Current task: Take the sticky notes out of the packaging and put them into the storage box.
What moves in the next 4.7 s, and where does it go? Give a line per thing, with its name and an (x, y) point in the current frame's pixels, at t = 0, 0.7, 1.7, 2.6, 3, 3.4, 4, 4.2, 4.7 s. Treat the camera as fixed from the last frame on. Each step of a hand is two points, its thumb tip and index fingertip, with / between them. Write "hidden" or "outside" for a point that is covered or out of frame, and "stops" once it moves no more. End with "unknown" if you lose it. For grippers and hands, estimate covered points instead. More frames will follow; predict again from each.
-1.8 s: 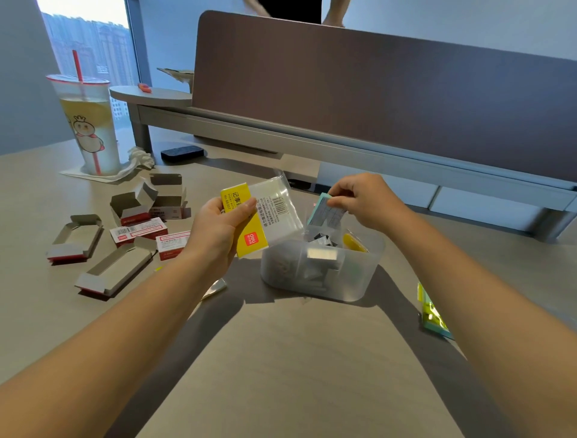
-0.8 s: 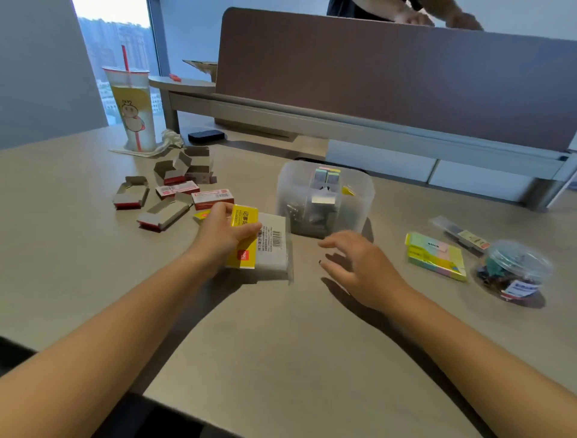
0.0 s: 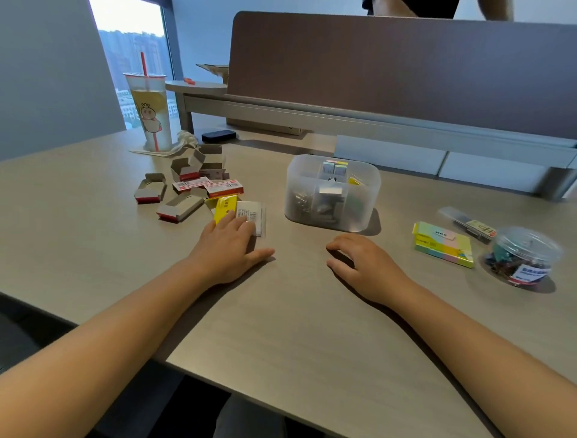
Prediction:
yellow and clear sticky note packet: (239, 216) (226, 220) stops
yellow and clear sticky note packet: (444, 244) (436, 240) (389, 233) (363, 244) (349, 240) (350, 237) (344, 232) (345, 225) (348, 225)
left hand: (274, 248)/(259, 221) (389, 262)/(385, 232) (380, 220)/(378, 224) (364, 211)/(368, 212) (355, 203)/(360, 211) (349, 201)/(355, 206) (343, 198)/(352, 202) (341, 195)/(349, 196) (343, 196)/(351, 196)
right hand: (324, 255)/(322, 240) (428, 254)/(436, 243) (405, 225)/(407, 217) (392, 209)/(383, 199) (381, 209)/(378, 212) (374, 210)/(382, 217) (385, 219)/(391, 210) (388, 207)/(382, 210) (376, 205)/(372, 214)

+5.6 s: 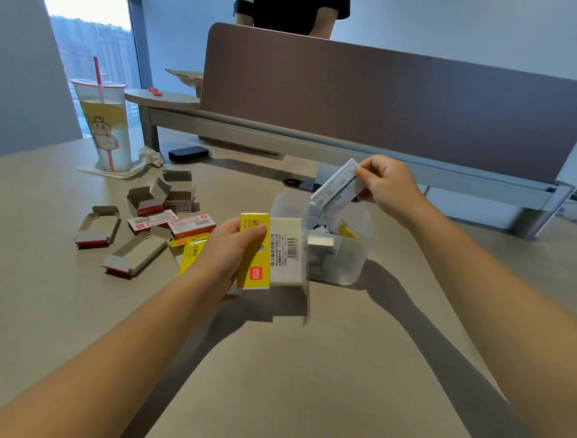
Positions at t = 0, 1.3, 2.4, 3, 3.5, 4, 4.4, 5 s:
yellow and clear sticky note packet: (272, 252) (283, 221) (272, 225) (274, 217) (264, 219) (249, 224) stops
green and blue sticky note pads: (337, 188) (322, 211) stops
pink and yellow sticky note pads: hidden hidden hidden hidden (308, 213) (332, 182) (326, 202) (321, 213)
left hand: (264, 219)/(271, 223) (275, 204)/(276, 203) (259, 203)/(268, 199) (256, 202)/(259, 197) (248, 201)/(250, 199) (232, 202)/(238, 204) stops
right hand: (357, 162)/(351, 175) (318, 192)/(320, 193) (303, 225)/(304, 227) (308, 210)/(312, 217) (320, 196)/(320, 210) (349, 160)/(347, 169) (333, 175)/(334, 184) (320, 193)/(318, 193)

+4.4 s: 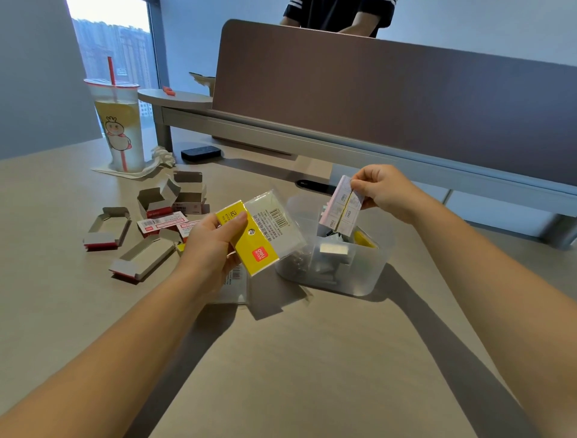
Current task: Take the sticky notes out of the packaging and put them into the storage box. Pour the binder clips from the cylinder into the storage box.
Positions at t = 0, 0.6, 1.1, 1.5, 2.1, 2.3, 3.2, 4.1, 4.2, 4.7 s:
yellow and clear sticky note packet: (261, 232) (260, 231) (259, 235) (232, 257) (240, 267) (230, 259) stops
pink and yellow sticky note pads: (341, 207) (335, 217) (331, 224) stops
clear round plastic jar: (562, 342) (562, 342) (562, 342) (562, 342) (562, 342) (562, 342) (535, 336) (433, 330) (432, 331) (441, 346)
clear round plastic lid: (571, 330) (571, 330) (571, 330) (571, 330) (571, 330) (571, 330) (544, 323) (451, 312) (450, 312) (471, 331)
bunch of colorful binder clips: (555, 346) (555, 346) (555, 346) (555, 346) (555, 346) (555, 346) (536, 341) (426, 330) (425, 331) (435, 348)
left hand: (242, 209)/(247, 210) (241, 208)/(247, 209) (242, 214)/(241, 212) (222, 235)/(203, 218) (251, 294)/(251, 244) (296, 321)/(298, 286) (443, 380)/(432, 329) (443, 368)/(426, 301) (451, 374)/(431, 308) (440, 385)/(435, 317)
right hand: (348, 178)/(350, 188) (334, 198)/(332, 197) (338, 219)/(339, 203) (294, 332)/(291, 306) (319, 331)/(315, 305) (364, 339)/(358, 315) (504, 332)/(548, 302) (436, 305)/(448, 270) (438, 306)/(444, 272) (452, 337)/(446, 281)

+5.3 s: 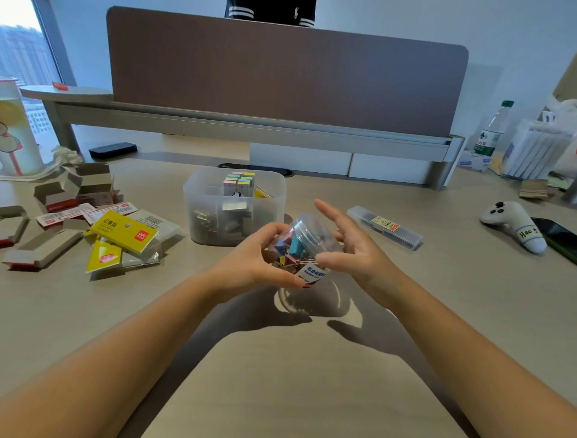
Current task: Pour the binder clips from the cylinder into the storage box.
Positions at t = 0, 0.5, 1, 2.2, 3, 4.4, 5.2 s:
clear round plastic jar: (302, 253) (301, 260) (296, 254) (268, 192) (262, 136) (263, 147) (263, 144)
clear round plastic lid: (317, 237) (317, 244) (318, 236) (322, 275) stops
bunch of colorful binder clips: (294, 255) (292, 261) (288, 256) (264, 195) (265, 137) (266, 157) (265, 155)
left hand: (306, 281)/(306, 234) (302, 286)/(302, 241) (294, 284)/(298, 239) (270, 169)/(276, 175) (259, 137)/(255, 126) (259, 157)/(259, 124) (259, 158)/(262, 120)
right hand: (312, 258)/(306, 198) (290, 255)/(313, 200) (301, 252)/(313, 208) (279, 188)/(289, 160) (282, 137)/(279, 136) (280, 144)/(275, 141) (282, 139)/(278, 137)

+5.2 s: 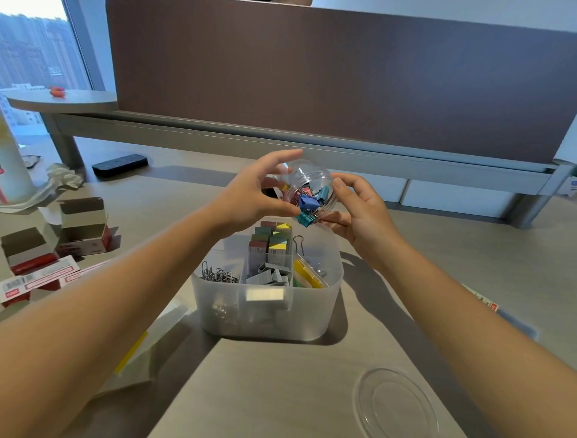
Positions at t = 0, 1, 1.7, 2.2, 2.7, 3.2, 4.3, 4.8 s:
clear round plastic jar: (307, 188) (305, 181) (314, 189) (318, 196) (320, 204) (313, 197) (260, 325) (204, 318)
bunch of colorful binder clips: (308, 203) (309, 203) (311, 251) stops
blue binder clip: hidden (339, 237) (348, 364) (348, 364) (348, 364) (348, 364) (350, 380) (338, 360)
left hand: (299, 205)/(305, 148) (298, 207)/(298, 155) (304, 216)/(316, 159) (305, 203)/(315, 174) (313, 221)/(321, 182) (306, 213)/(310, 176) (275, 420)/(248, 348) (208, 392)/(172, 334)
right hand: (332, 178)/(325, 172) (329, 181)/(321, 179) (337, 178)/(332, 179) (335, 186)/(340, 174) (333, 200)/(345, 176) (333, 195)/(339, 172) (338, 353)/(342, 340) (322, 339)/(335, 346)

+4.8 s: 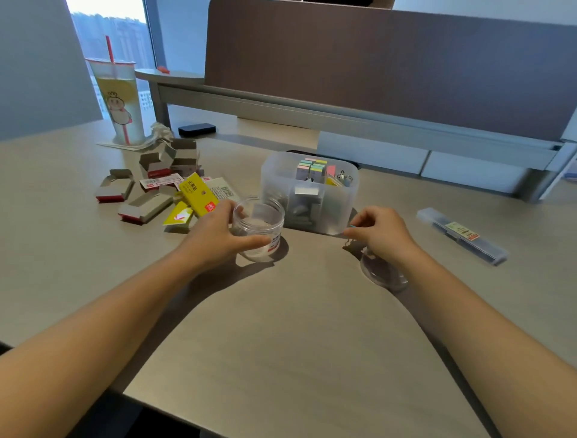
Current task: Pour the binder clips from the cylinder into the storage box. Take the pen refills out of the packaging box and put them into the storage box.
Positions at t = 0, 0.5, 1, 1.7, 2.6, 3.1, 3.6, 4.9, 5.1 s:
clear round plastic jar: (258, 228) (241, 212) (244, 211) (238, 213) (170, 196) (176, 201) stops
clear round plastic lid: (383, 269) (383, 269) (383, 269) (346, 271) (224, 210) stops
blue binder clip: (350, 238) (361, 162) (344, 174) hidden hidden hidden hidden hidden hidden
translucent pen refill case: (462, 235) (462, 235) (462, 235) (462, 235) (462, 235) (462, 235) (458, 232) (326, 245) (324, 249)
left hand: (269, 235)/(248, 208) (248, 211)/(221, 172) (257, 201)/(236, 160) (246, 230)/(232, 195) (212, 210)/(207, 177) (385, 262)/(382, 247) (410, 260)/(404, 246) (316, 253)/(314, 228) (316, 259)/(313, 236)
right hand: (340, 227)/(348, 227) (361, 160)/(362, 154) (342, 157)/(345, 152) (327, 279)/(336, 243) (239, 229)/(240, 210) (432, 256)/(430, 240) (461, 245)/(473, 233) (327, 257)/(327, 241) (327, 260)/(330, 252)

